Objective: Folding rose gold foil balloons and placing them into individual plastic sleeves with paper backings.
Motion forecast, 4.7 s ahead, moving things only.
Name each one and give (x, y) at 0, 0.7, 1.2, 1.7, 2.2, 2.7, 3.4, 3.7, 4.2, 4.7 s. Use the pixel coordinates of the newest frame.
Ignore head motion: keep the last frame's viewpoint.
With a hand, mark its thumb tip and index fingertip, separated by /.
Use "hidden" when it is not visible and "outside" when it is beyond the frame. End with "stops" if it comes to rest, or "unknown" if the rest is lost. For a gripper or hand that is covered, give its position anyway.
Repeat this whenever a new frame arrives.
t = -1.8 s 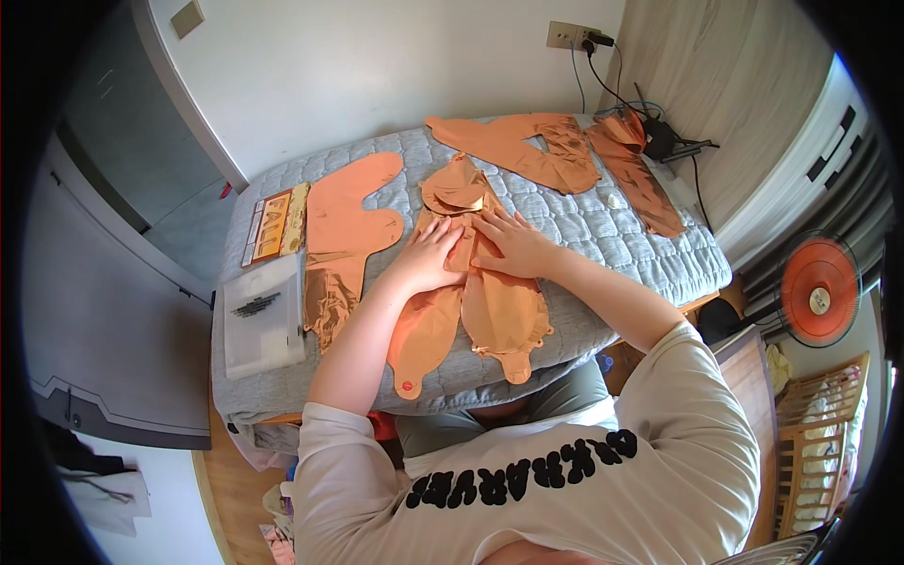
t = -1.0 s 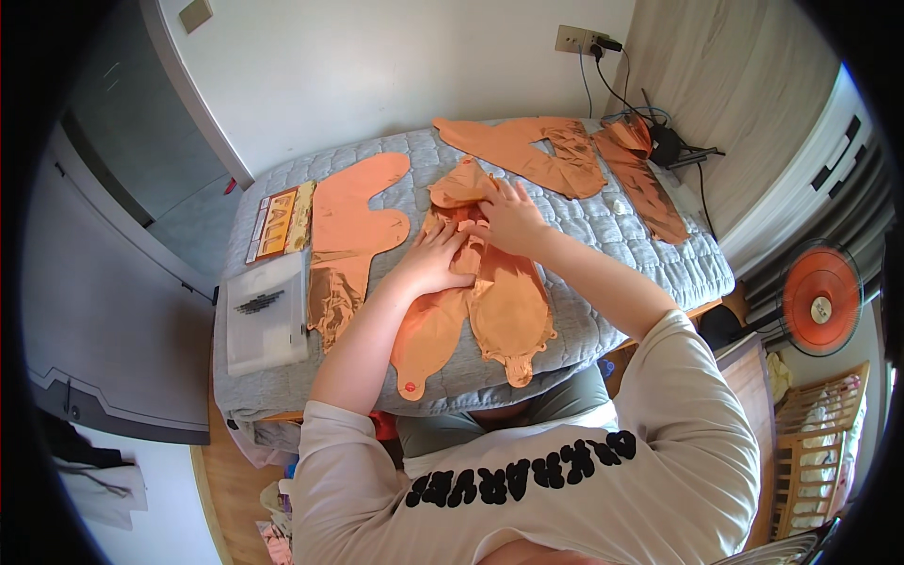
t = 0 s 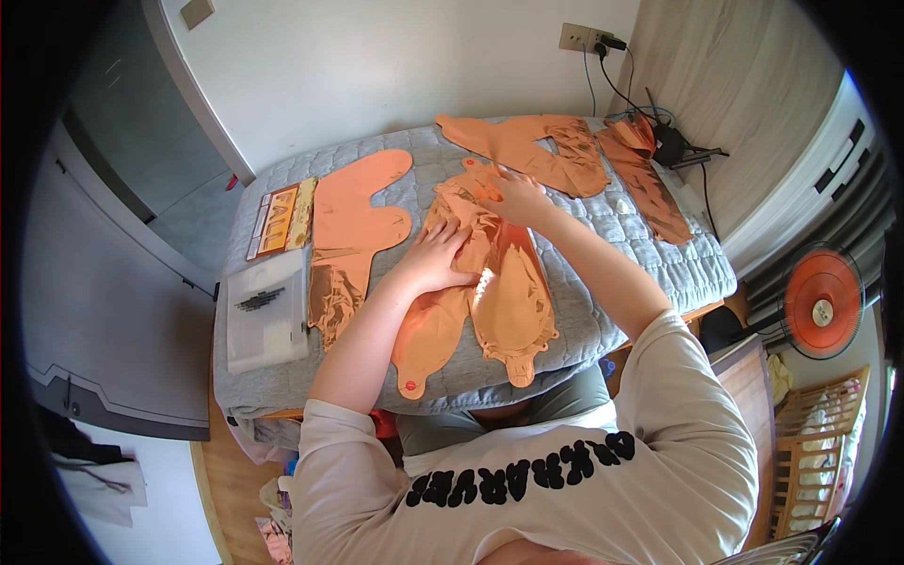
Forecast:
rose gold foil letter balloon: (475, 271) (475, 273) (477, 277) (472, 284) (469, 277) (457, 272) (467, 275) (460, 274) (468, 279) (457, 284)
left hand: (475, 283)/(468, 226) (473, 284)/(465, 227) (467, 282)/(464, 229) (462, 280)/(463, 227) (462, 272)/(460, 222) (481, 193)/(482, 183) (499, 193)/(486, 176) stops
right hand: (479, 205)/(489, 177) (517, 246)/(517, 212) (502, 261)/(505, 224) (489, 254)/(498, 211) unknown

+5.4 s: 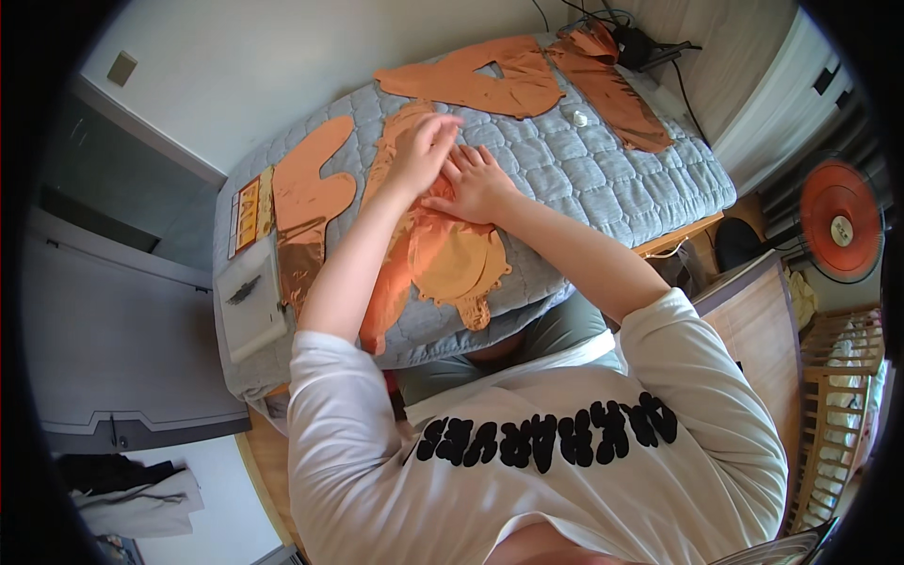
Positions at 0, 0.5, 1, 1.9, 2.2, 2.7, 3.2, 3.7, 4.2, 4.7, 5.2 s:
rose gold foil letter balloon: (434, 233) (417, 225) (419, 228) (408, 224) (413, 221) (417, 220) (418, 219) (418, 221) (413, 229) (413, 226) (417, 221)
left hand: (446, 130)/(449, 120) (481, 250)/(485, 234) (408, 280)/(418, 257) (457, 254)/(467, 239) (459, 254)/(442, 216) (455, 260)/(438, 201) (458, 263)/(426, 194) (457, 271)/(433, 204) (455, 322)/(457, 286) (357, 308)/(330, 305) (354, 276)/(354, 277)

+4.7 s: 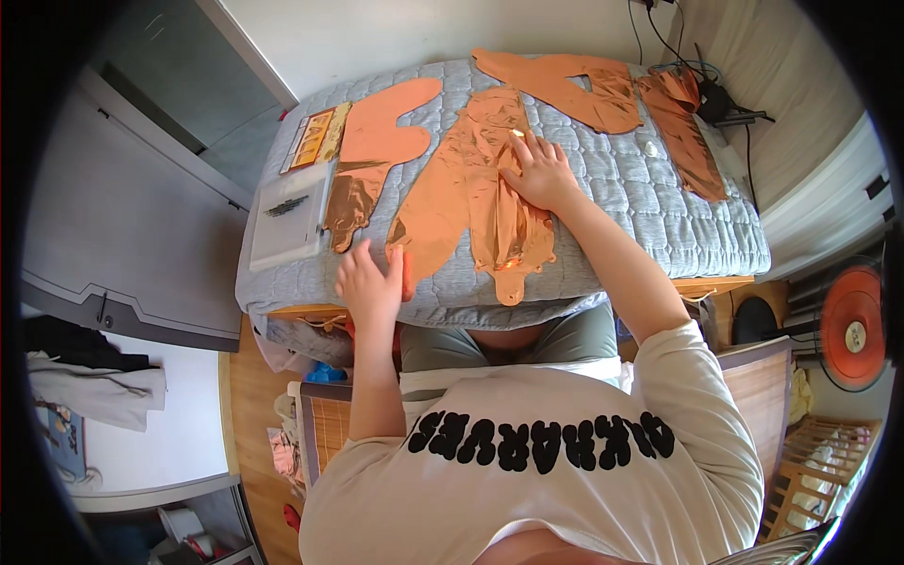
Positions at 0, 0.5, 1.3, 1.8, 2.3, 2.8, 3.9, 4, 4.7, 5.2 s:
rose gold foil letter balloon: (476, 195) (483, 191) (506, 197) (509, 195) (510, 196) (507, 195) (499, 189) (501, 190) (504, 189) (509, 194)
left hand: (399, 251)/(373, 240) (411, 218)/(410, 219) (499, 197)/(495, 155) (503, 202)/(503, 159) unknown
right hand: (503, 171)/(516, 132) (503, 171)/(516, 134) (525, 163)/(517, 132) (522, 165)/(514, 150) (522, 167)/(521, 140) (498, 241)/(483, 228) unknown

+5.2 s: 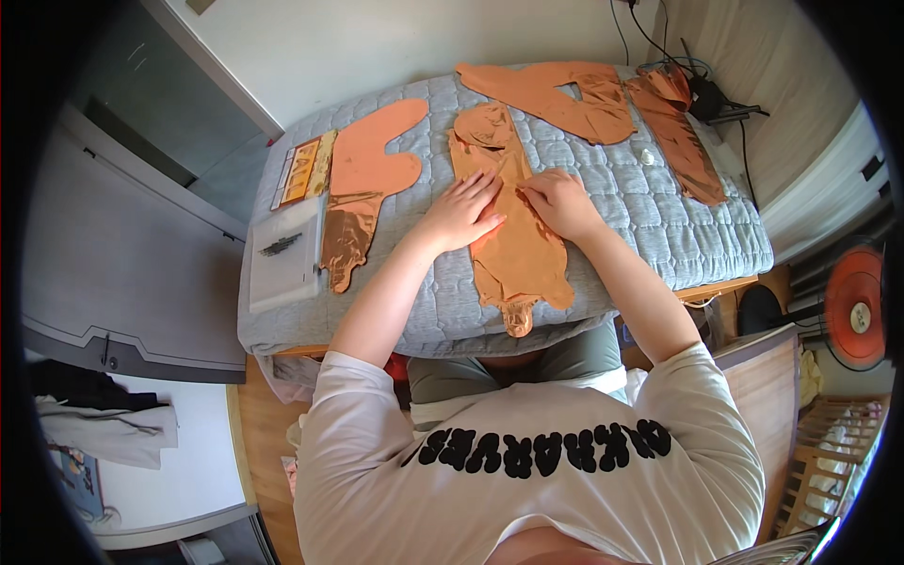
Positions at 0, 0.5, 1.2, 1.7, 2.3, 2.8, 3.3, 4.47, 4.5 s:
rose gold foil letter balloon: (507, 216) (508, 217) (509, 217) (505, 218) (504, 217) (507, 217) (507, 218) (511, 260) (512, 261)
left hand: (503, 218)/(497, 179) (505, 221)/(503, 179) (513, 242)/(501, 178) (514, 245)/(503, 179) (513, 235)/(504, 179) unknown
right hand: (531, 193)/(526, 188) (526, 206)/(520, 195) (580, 272)/(558, 256) (544, 263)/(531, 255) (526, 271)/(521, 255) (536, 271)/(527, 233) (542, 297)/(517, 215) (563, 297)/(538, 282) (561, 299)/(535, 285)

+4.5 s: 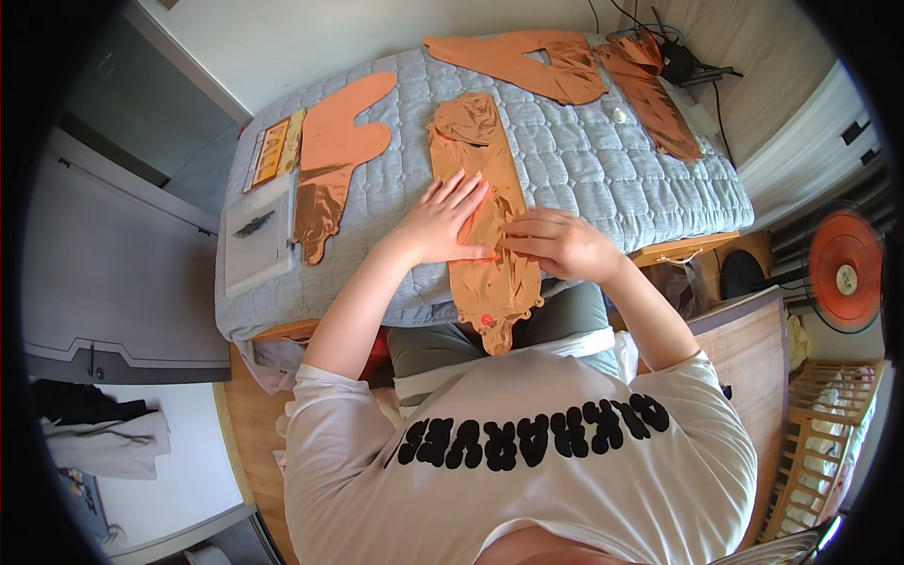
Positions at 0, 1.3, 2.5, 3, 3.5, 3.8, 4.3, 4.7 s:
rose gold foil letter balloon: (484, 222) (487, 227) (476, 183) stops
left hand: (486, 257)/(482, 184) (467, 278)/(496, 254) (464, 243)/(443, 213) (458, 250)/(438, 211) (506, 280)/(498, 237) (506, 282)/(501, 239) (508, 288)/(508, 241) (504, 289)/(506, 242)
right hand: (537, 256)/(509, 243) (548, 267)/(523, 244) (509, 220)/(516, 216) (501, 212)/(512, 212) (501, 211)/(510, 209) (519, 210)/(519, 190) (539, 236)/(545, 211) (546, 260)/(521, 239)

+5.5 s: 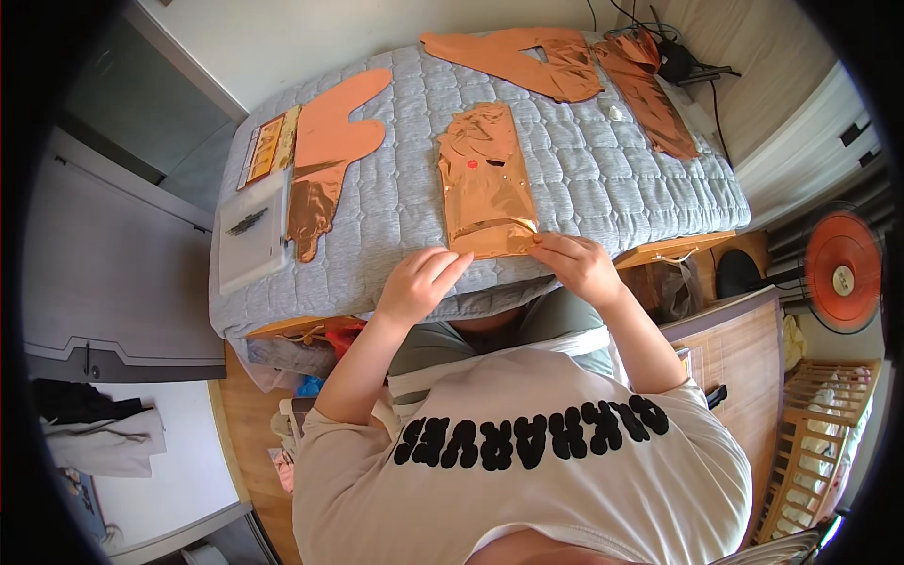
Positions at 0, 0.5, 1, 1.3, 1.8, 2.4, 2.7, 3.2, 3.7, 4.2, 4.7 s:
rose gold foil letter balloon: (486, 182) (490, 183) (488, 181) (489, 192) (498, 218) (498, 218) (498, 212) (485, 177) (483, 179) (488, 177) (494, 177)
left hand: (454, 271)/(467, 256) (457, 275)/(463, 255) (479, 273)/(465, 194) (476, 277)/(468, 204) (461, 273)/(473, 234) (459, 263)/(481, 235) (464, 259)/(476, 235) (465, 211)/(435, 173) (463, 213)/(430, 169) (466, 199)/(457, 154) (500, 207)/(495, 166)
right hand: (553, 262)/(536, 248) (545, 259)/(539, 248) (529, 265)/(532, 189) (533, 267)/(527, 199) (547, 253)/(529, 230) (537, 256)/(517, 233) (538, 250)/(518, 229) (513, 192)/(522, 187) (509, 187)/(522, 186) (508, 187)/(519, 186) (520, 192)/(532, 184)

